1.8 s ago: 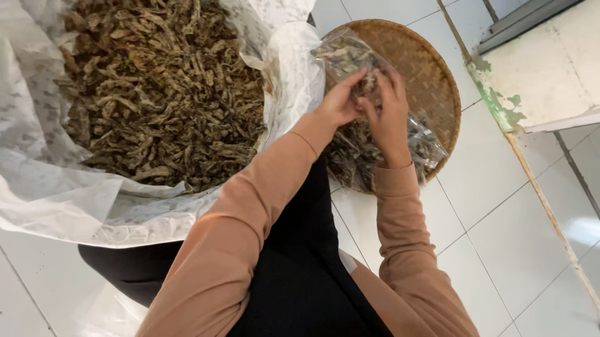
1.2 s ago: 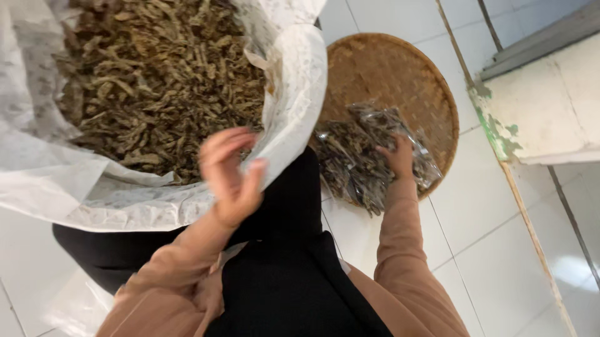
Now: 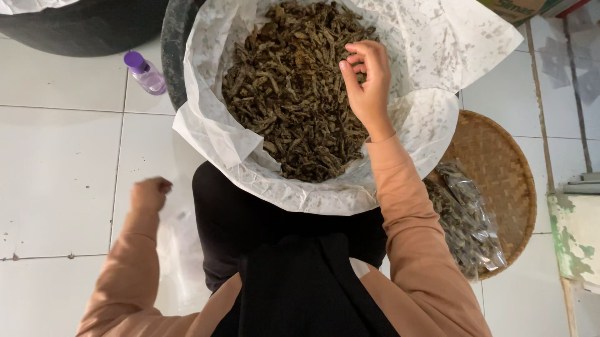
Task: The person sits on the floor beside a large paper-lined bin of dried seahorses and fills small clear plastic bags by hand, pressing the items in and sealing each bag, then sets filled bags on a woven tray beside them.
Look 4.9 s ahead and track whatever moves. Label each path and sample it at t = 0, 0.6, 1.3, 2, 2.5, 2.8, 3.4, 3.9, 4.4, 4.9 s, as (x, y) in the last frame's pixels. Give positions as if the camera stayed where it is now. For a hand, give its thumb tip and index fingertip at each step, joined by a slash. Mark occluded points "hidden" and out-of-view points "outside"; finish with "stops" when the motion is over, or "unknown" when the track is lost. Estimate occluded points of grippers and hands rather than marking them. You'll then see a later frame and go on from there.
small clear plastic bag: (172, 217) (278, 7) (310, 35) (317, 85) (255, 56) (276, 59) (286, 63) (311, 77) stops
large handful of dried seahorses: hidden hidden hidden hidden hidden hidden (361, 57) (392, 56) (391, 52) (392, 48)
left hand: (171, 182)/(173, 178) outside/(240, 20) (320, 56)/(315, 27) (317, 52)/(295, 36) (216, 46)/(203, 54) (233, 44)/(238, 41) (246, 60)/(259, 65) (274, 68)/(288, 75) (276, 70)/(288, 80) (273, 71)/(293, 80)
right hand: (343, 62)/(348, 50) (344, 66)/(346, 59) (339, 81)/(333, 51) (323, 77)/(329, 47) (299, 109)/(332, 95) (284, 142)/(308, 104) (345, 61)/(366, 40) (413, 50)/(418, 50) (406, 45)/(422, 40) (399, 46)/(428, 32)

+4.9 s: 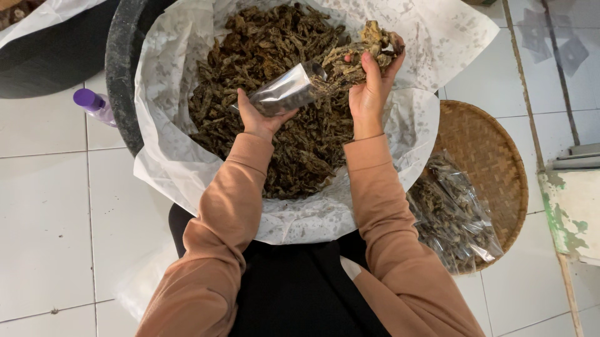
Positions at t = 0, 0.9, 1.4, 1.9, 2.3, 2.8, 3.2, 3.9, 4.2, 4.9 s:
small clear plastic bag: (281, 91) (274, 91) (271, 80) (257, 73) (269, 76) (243, 65) (255, 72) (252, 68) (254, 72) (248, 69)
large handful of dried seahorses: (361, 56) (326, 60) (318, 58) (251, 89) (257, 82) (237, 71) (250, 78) (251, 73) (252, 79) (246, 76)
left hand: (240, 90)/(264, 94) (236, 94)/(255, 93) (228, 91)/(248, 78) (222, 94)/(240, 76) (219, 86)/(249, 70) (200, 68)/(215, 59) (231, 65)/(243, 58) (216, 67)/(231, 62) (220, 66)/(232, 65) (212, 65)/(223, 62)
right hand: (368, 55)/(397, 35) (305, 79)/(339, 55) (336, 68)/(343, 49) (330, 69)/(344, 47) (307, 90)/(303, 62) (301, 87)/(302, 87) (290, 94)/(292, 95) (296, 110)/(310, 95) (290, 100)/(303, 92) (296, 102)/(303, 80)

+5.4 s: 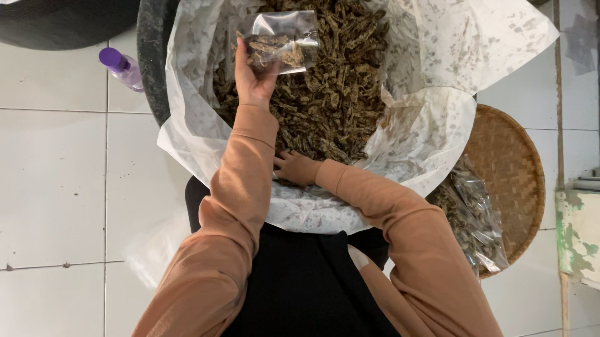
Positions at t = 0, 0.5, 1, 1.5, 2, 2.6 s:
small clear plastic bag: (277, 42) (278, 42) (305, 55) (293, 52) (290, 40) (264, 43)
large handful of dried seahorses: (275, 49) (274, 48) (301, 61) (279, 52) (280, 35) (261, 51)
small handful of dried seahorses: hidden (296, 117) (380, 54) (309, 58) (306, 50) hidden
left hand: (236, 40)/(251, 37) (237, 39)/(251, 36) (266, 50)/(282, 45) (267, 45)/(285, 38) (264, 39)/(294, 32) (229, 44)/(245, 32)
right hand: (295, 183)/(264, 174) (297, 133)/(285, 111) (370, 59)/(401, 55) (331, 68)/(334, 62) (326, 67)/(326, 48) (294, 129)/(290, 109)

